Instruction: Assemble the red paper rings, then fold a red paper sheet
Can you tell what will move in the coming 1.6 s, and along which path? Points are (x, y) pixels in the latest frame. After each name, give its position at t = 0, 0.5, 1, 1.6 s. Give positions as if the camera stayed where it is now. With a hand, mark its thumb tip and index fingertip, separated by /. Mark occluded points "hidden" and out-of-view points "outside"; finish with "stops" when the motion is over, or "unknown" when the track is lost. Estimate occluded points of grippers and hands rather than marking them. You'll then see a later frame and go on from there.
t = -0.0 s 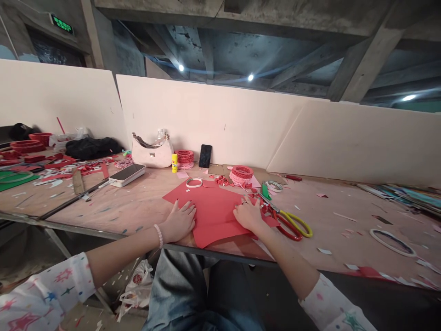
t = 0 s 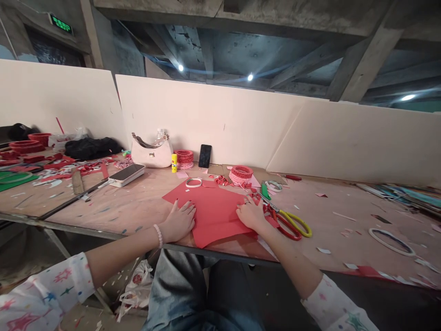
red paper sheet: (215, 217) (218, 216) (221, 201) (218, 200)
left hand: (194, 219)/(198, 211) (193, 218)/(198, 210) (214, 164)/(206, 159) unknown
right hand: (238, 208)/(238, 208) (260, 205)/(256, 199) (246, 217)/(234, 209) (240, 219)/(231, 215)

